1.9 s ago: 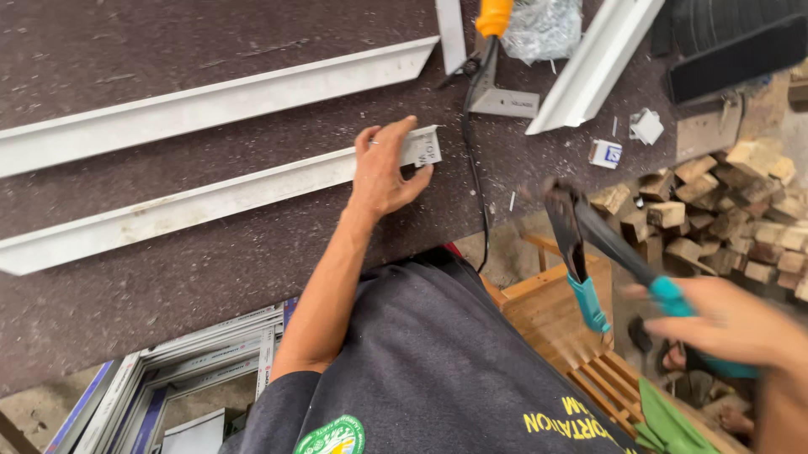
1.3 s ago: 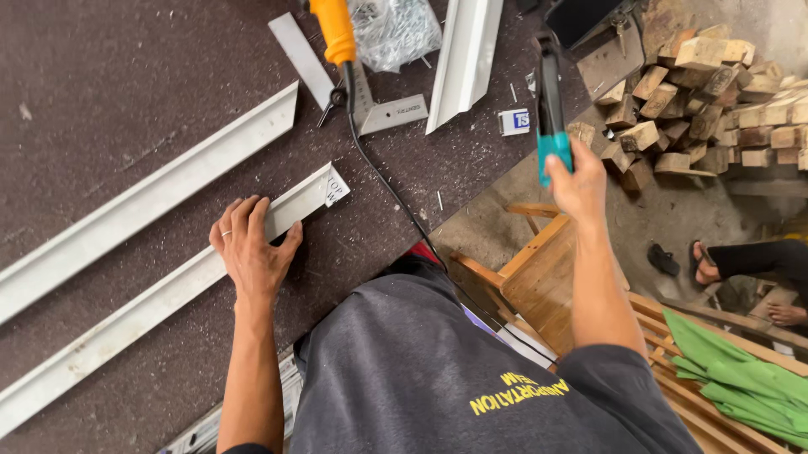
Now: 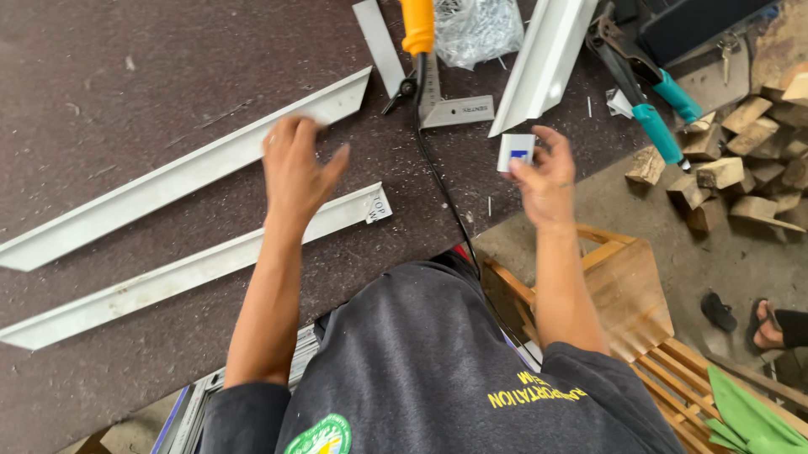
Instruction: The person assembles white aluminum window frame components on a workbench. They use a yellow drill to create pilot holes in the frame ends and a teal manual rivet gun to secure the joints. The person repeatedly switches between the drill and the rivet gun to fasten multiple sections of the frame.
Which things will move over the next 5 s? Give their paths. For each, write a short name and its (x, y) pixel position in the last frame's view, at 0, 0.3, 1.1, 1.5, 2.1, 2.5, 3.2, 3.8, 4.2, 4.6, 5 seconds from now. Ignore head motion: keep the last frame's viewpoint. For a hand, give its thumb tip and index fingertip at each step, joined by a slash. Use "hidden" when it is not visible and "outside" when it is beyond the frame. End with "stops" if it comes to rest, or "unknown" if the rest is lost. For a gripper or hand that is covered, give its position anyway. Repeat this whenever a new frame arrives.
yellow electric drill: (418, 23) (418, 23) (418, 23) (418, 23) (418, 23) (418, 23) (418, 23) outside (387, 1) (461, 2) (401, 88)
long white aluminum frame profile: (189, 173) (173, 182) (184, 201) (184, 198) (186, 209) (187, 215) (174, 201) (172, 201) (183, 189) (204, 184) (205, 181)
small white bracket with blue TS label: (516, 153) (442, 144) (386, 155) (381, 155) (377, 145) (378, 143) (349, 123) (341, 125) (348, 128) (353, 130) (355, 125)
left hand: (346, 156)/(319, 125) (340, 120)/(319, 75) (344, 165)/(323, 112) (348, 165)/(327, 113) (352, 168)/(334, 116) (354, 169)/(334, 119) (347, 150)/(316, 100) (349, 147)/(317, 102) (357, 145)/(327, 104) (364, 144)/(333, 106) (366, 139)/(337, 101)
right hand: (513, 162)/(536, 129) (458, 142)/(454, 129) (393, 143)/(396, 123) (384, 141)/(396, 119) (371, 126)/(396, 100) (390, 141)/(392, 129) (407, 146)/(405, 129) outside outside (561, 66)/outside (510, 118)/(474, 12)

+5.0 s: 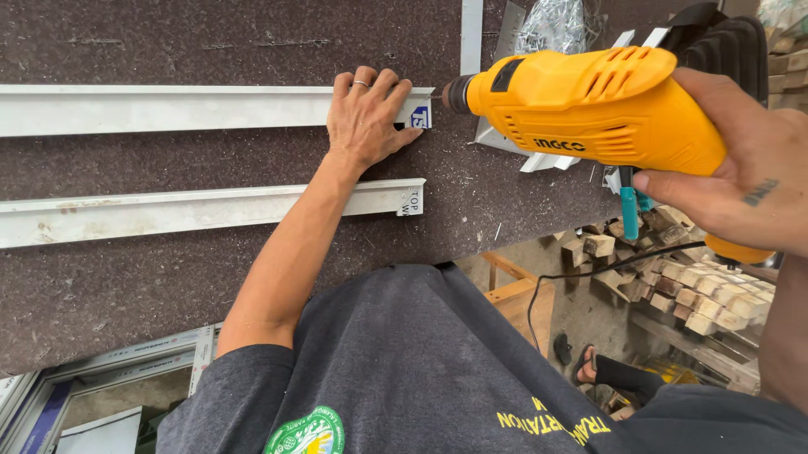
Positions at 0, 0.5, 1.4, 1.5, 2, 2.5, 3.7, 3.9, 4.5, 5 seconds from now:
yellow electric drill: (593, 111) (581, 104) (568, 103) (567, 99) (568, 92) (666, 56) outside stops
long white aluminum frame profile: (202, 108) (205, 106) (201, 112) (199, 110) (196, 107) (184, 105) (227, 109) (219, 109) (199, 116) (180, 108)
right hand: (643, 174)/(663, 72) (625, 172)/(644, 65) (620, 171)/(631, 68) (620, 168)/(624, 66) (620, 153)/(624, 52) (682, 124)/(727, 6) (554, 50)/(565, 38) (542, 62)/(556, 41) (535, 58)/(541, 52) (426, 90)/(439, 63)

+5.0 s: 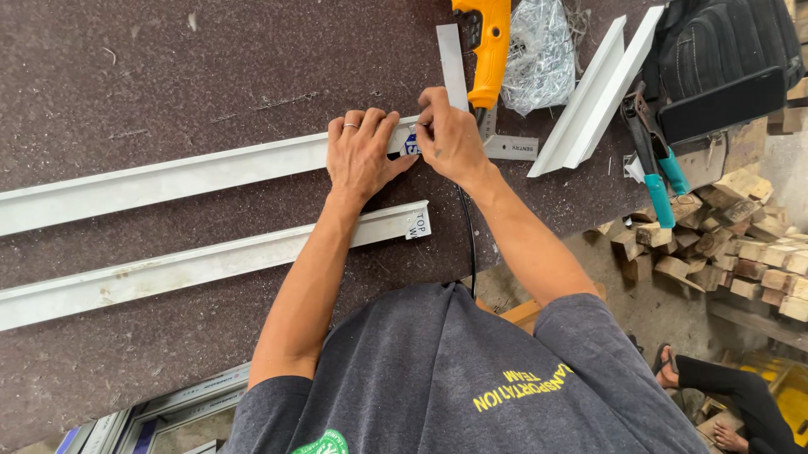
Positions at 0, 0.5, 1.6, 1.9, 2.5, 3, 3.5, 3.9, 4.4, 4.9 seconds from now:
teal-handled rivet gun: (651, 154) (651, 154) (641, 161) (687, 166) (484, 183) (478, 182) (477, 178) (478, 175) (481, 177) (466, 182)
long white aluminum frame profile: (202, 177) (228, 164) (243, 160) (212, 162) (185, 170) (182, 173) (179, 166) (171, 170) (184, 165) (151, 163)
left hand: (410, 161)/(395, 116) (411, 155)/(396, 113) (407, 155)/(390, 111) (412, 157)/(396, 112) (409, 154)/(407, 117) (410, 155)/(407, 116) (410, 153)/(396, 105) (423, 151)/(418, 88) (408, 143)/(396, 129) (416, 132)/(467, 141)
right hand: (417, 125)/(424, 100) (429, 132)/(449, 101) (616, 161)/(664, 146) (664, 176)/(689, 133) (489, 166)/(463, 156) (473, 175)/(453, 152) (471, 165)/(469, 140) (455, 151)/(458, 125) (441, 153)/(454, 128) (474, 234)/(492, 159)

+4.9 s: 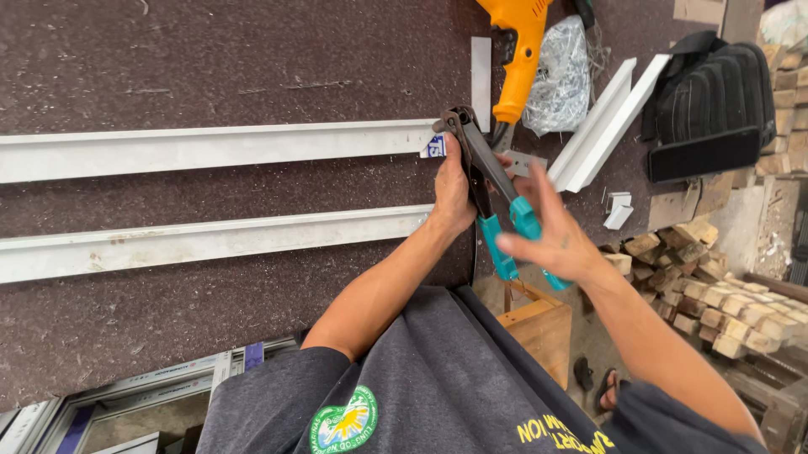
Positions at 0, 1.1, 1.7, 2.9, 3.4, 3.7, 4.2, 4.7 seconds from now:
teal-handled rivet gun: (492, 192) (491, 201) (498, 195) (504, 200) (493, 199) (571, 223) (556, 224) (540, 229)
left hand: (444, 138)/(491, 152) (445, 144)/(488, 163) (449, 139)/(488, 157) (450, 139)/(490, 157) (460, 145)/(500, 168) (527, 198)/(543, 203) (428, 161)/(421, 129) (427, 163)/(417, 116)
right hand: (501, 243)/(520, 172) (505, 277)/(490, 236) (520, 268)/(503, 230) (518, 264)/(505, 221) (480, 263)/(478, 246) (611, 312)/(601, 277) (562, 283)/(573, 256) (550, 113)/(560, 94)

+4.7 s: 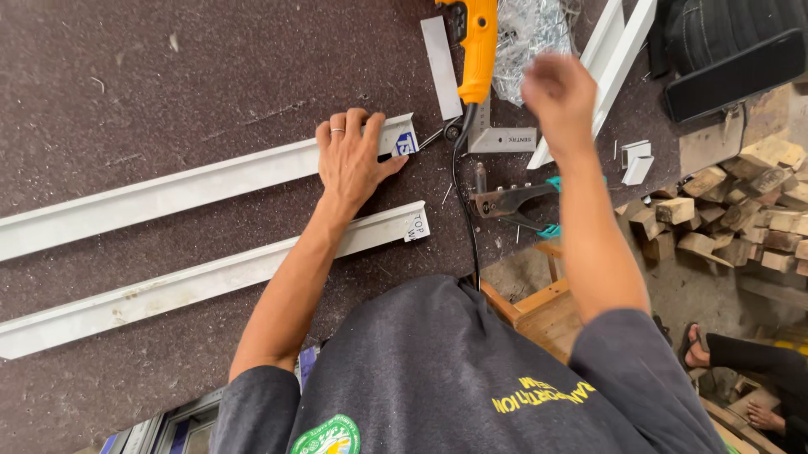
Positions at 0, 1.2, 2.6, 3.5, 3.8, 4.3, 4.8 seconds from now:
yellow electric drill: (477, 32) (598, 75) (483, 136) (457, 154) (452, 169) (439, 186) (413, 206)
left hand: (402, 161)/(381, 117) (400, 166)/(383, 117) (399, 158)/(402, 128) (398, 162)/(382, 109) (399, 159)/(382, 118) stops
right hand: (523, 84)/(531, 62) (654, 120)/(637, 45) (577, 169)/(564, 67) (561, 165)/(548, 71) (564, 174)/(547, 69) (559, 174)/(539, 70) (544, 171)/(521, 75)

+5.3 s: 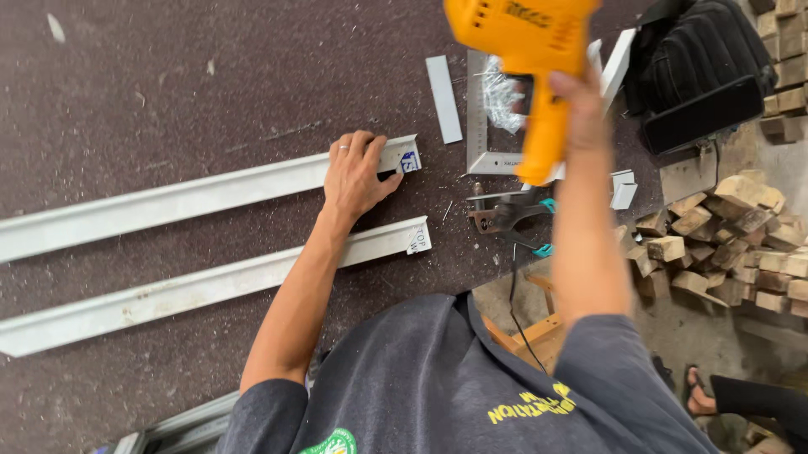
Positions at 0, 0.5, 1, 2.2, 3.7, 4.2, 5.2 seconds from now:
teal-handled rivet gun: (515, 218) (515, 218) (515, 218) (515, 218) (459, 219) (457, 216) (444, 217)
yellow electric drill: (530, 32) (469, 1) (455, 57) stops
left hand: (397, 175)/(383, 139) (399, 177)/(386, 140) (399, 178)/(386, 143) (396, 172)/(384, 136) (394, 166)/(390, 161) (396, 167)/(390, 155) (412, 176)/(452, 182)
right hand: (546, 80)/(557, 35) (473, 38)/(474, 31) (507, 86)/(504, 79) (401, 147)/(398, 130) (460, 201)/(441, 192) (453, 201)/(435, 180) (469, 281)/(477, 215)

